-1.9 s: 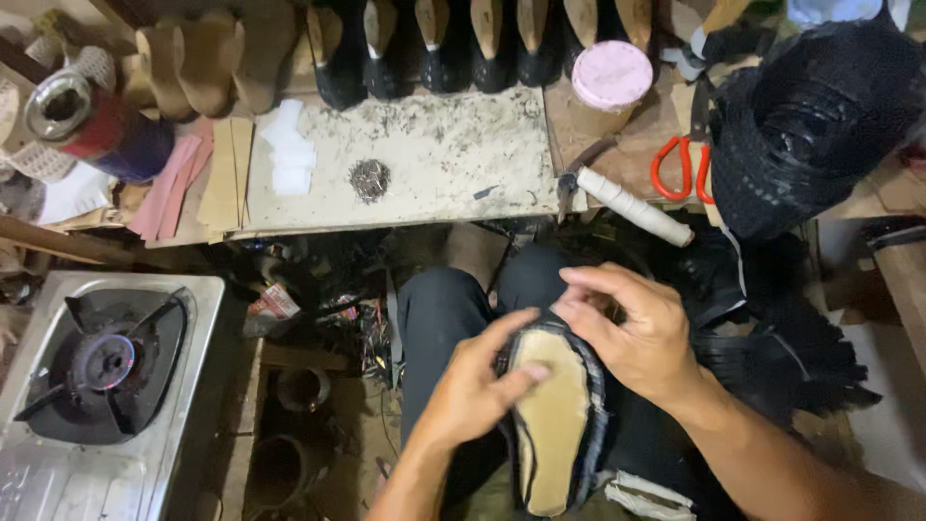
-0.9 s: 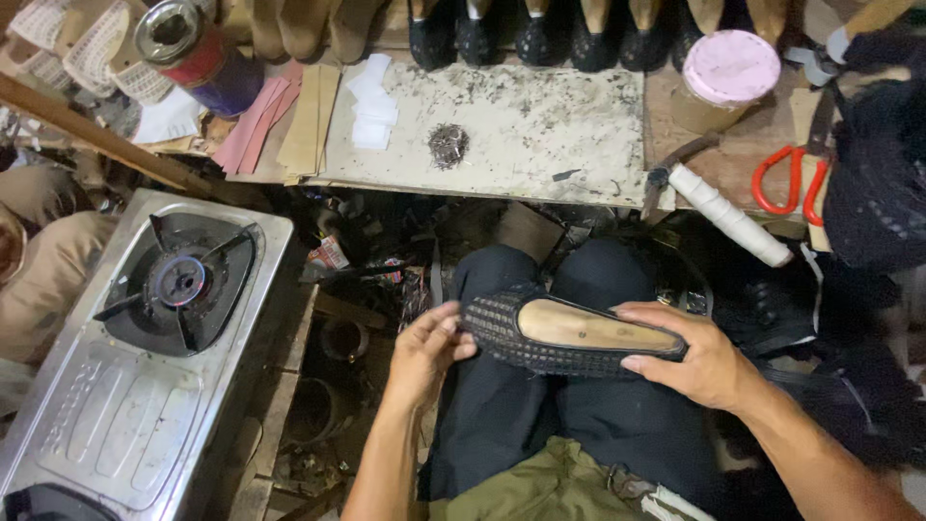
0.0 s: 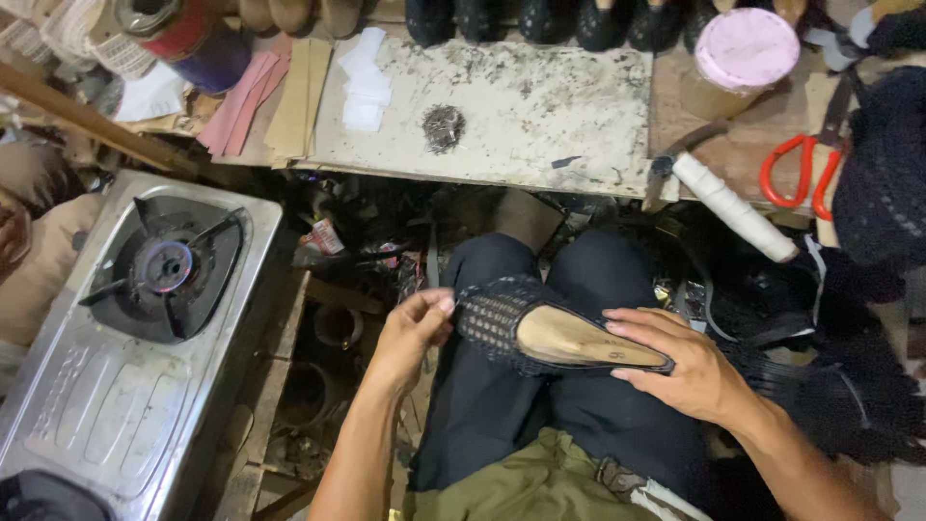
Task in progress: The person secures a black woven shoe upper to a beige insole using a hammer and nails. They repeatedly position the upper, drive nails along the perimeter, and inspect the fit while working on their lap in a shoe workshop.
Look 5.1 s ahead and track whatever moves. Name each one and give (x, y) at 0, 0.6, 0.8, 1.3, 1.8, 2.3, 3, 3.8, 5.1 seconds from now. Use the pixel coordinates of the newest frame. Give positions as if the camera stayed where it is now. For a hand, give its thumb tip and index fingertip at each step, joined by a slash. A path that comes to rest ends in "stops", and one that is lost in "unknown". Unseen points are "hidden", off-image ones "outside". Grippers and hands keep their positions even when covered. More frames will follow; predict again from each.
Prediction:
wooden shoe last with beige insole: (572, 336) (550, 339) (552, 340) (550, 335) (516, 375) (521, 403) (518, 392) (528, 424) (564, 417)
black woven shoe upper: (503, 327) (495, 323) (495, 323) (494, 324) (538, 350) (544, 378) (530, 360) (549, 394) (562, 375)
left hand: (452, 308)/(455, 308) (440, 314)/(437, 317) (440, 310)/(440, 316) (433, 307)/(433, 314) (406, 339)/(421, 329) (412, 350)/(423, 347) (402, 357)/(412, 361) (413, 364)/(420, 368) (420, 369)/(428, 368)
right hand: (622, 378)/(612, 325) (653, 383)/(645, 324) (652, 378)/(653, 340) (653, 369)/(648, 334) (654, 406)/(653, 352) (662, 465)/(659, 411) (662, 448)/(650, 381) (681, 514)/(664, 440) (704, 481)/(683, 405)

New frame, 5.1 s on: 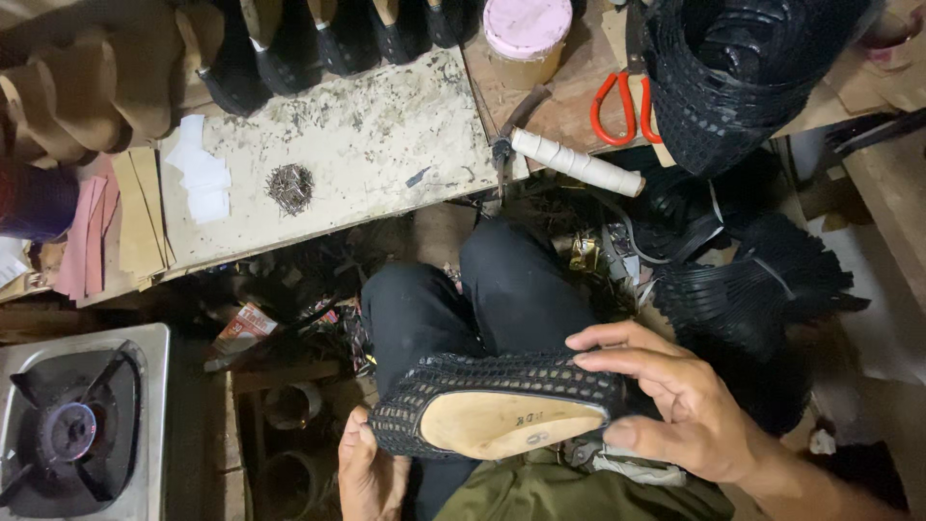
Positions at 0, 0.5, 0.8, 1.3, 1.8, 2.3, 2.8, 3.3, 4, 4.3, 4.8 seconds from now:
wooden shoe last with beige insole: (499, 418) (507, 431) (507, 427) (502, 429) (521, 417) (499, 444) (488, 452) (502, 435) (521, 349) (517, 335) (478, 360)
black woven shoe upper: (485, 379) (484, 390) (487, 385) (482, 390) (441, 403) (475, 405) (484, 409) (485, 393) (470, 392) (460, 379) (479, 348)
left hand: (363, 424)/(373, 419) (367, 429)/(377, 425) (364, 427)/(376, 421) (362, 427)/(373, 415) (381, 420)/(381, 423) (365, 437)/(372, 430) (354, 432)/(365, 427) (363, 433)/(371, 423) (404, 406)/(406, 408) (418, 397)/(425, 405) (440, 424)/(393, 373)
right hand: (619, 435)/(583, 369) (629, 445)/(596, 382) (644, 432)/(604, 385) (622, 455)/(592, 397) (630, 430)/(601, 383) (618, 451)/(582, 396) (609, 467)/(573, 381) (633, 428)/(598, 364) (596, 359)/(605, 325) (485, 426)/(473, 394) (493, 378)/(482, 330)

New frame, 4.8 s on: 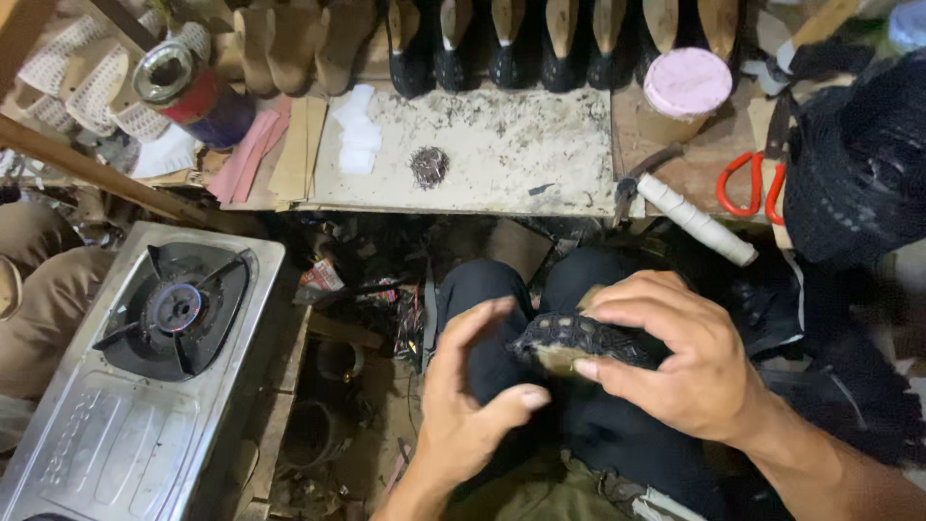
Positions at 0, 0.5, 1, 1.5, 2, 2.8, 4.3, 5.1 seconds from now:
wooden shoe last with beige insole: (582, 347) (548, 395) (549, 385) (554, 392) (571, 408) (567, 408) (556, 404) (533, 390)
black woven shoe upper: (586, 337) (582, 385) (588, 383) (593, 385) (548, 394) (547, 409) (558, 338) (574, 390)
lasting pliers with white-wrapped handles: (647, 501) (647, 501) (654, 501) (689, 406) (619, 379) (597, 364) (577, 373) (636, 511)
left hand: (533, 391)/(502, 334) (526, 344)/(529, 318) (535, 331)/(535, 306) (546, 338)/(543, 303) (566, 350)/(568, 309) (557, 355)/(567, 313) (534, 367)/(539, 312) (505, 357)/(503, 312)
right hand: (590, 369)/(597, 322) (556, 371)/(561, 333) (651, 513)/(647, 475) (655, 395)/(623, 352) (617, 377)/(607, 387) (596, 381)/(610, 385) (587, 391)/(599, 383) (651, 519)/(654, 514)

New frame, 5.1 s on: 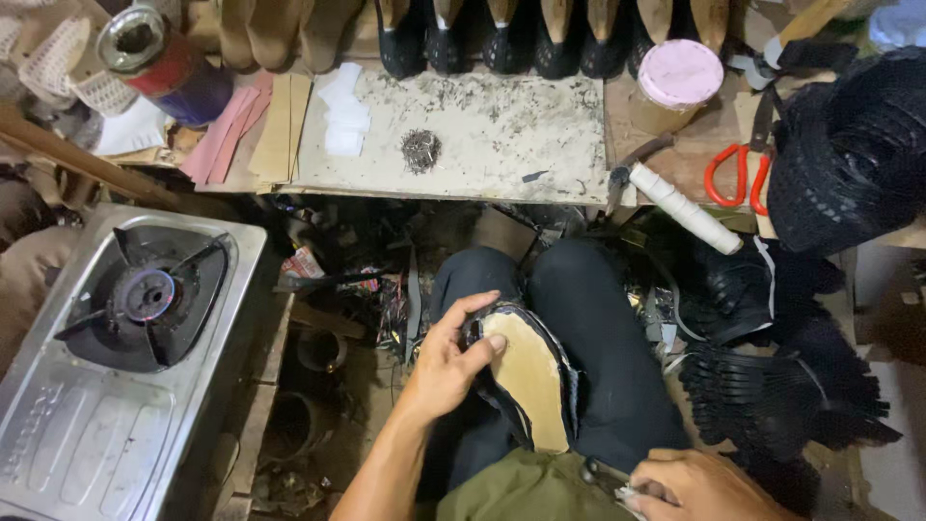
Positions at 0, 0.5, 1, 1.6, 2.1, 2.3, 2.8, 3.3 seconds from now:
wooden shoe last with beige insole: (528, 376) (558, 391) (533, 369) (538, 344) (618, 325) (582, 335) (592, 358) (596, 334)
black woven shoe upper: (564, 376) (582, 396) (568, 364) (506, 348) (495, 343) (501, 323) stops
left hand: (500, 344)/(497, 300) (534, 352)/(538, 308) (511, 324)/(506, 282) (493, 287)/(510, 273) (445, 271)/(437, 248) (506, 307)/(481, 241) (581, 384)/(587, 331) (624, 176)/(600, 151)
right hand: (637, 500)/(639, 494) (564, 341)/(566, 307) (565, 348)/(567, 316) (523, 391)/(569, 307) (624, 341)/(662, 263) (577, 357)/(618, 274) (655, 156)/(688, 104) (636, 100)/(673, 39)

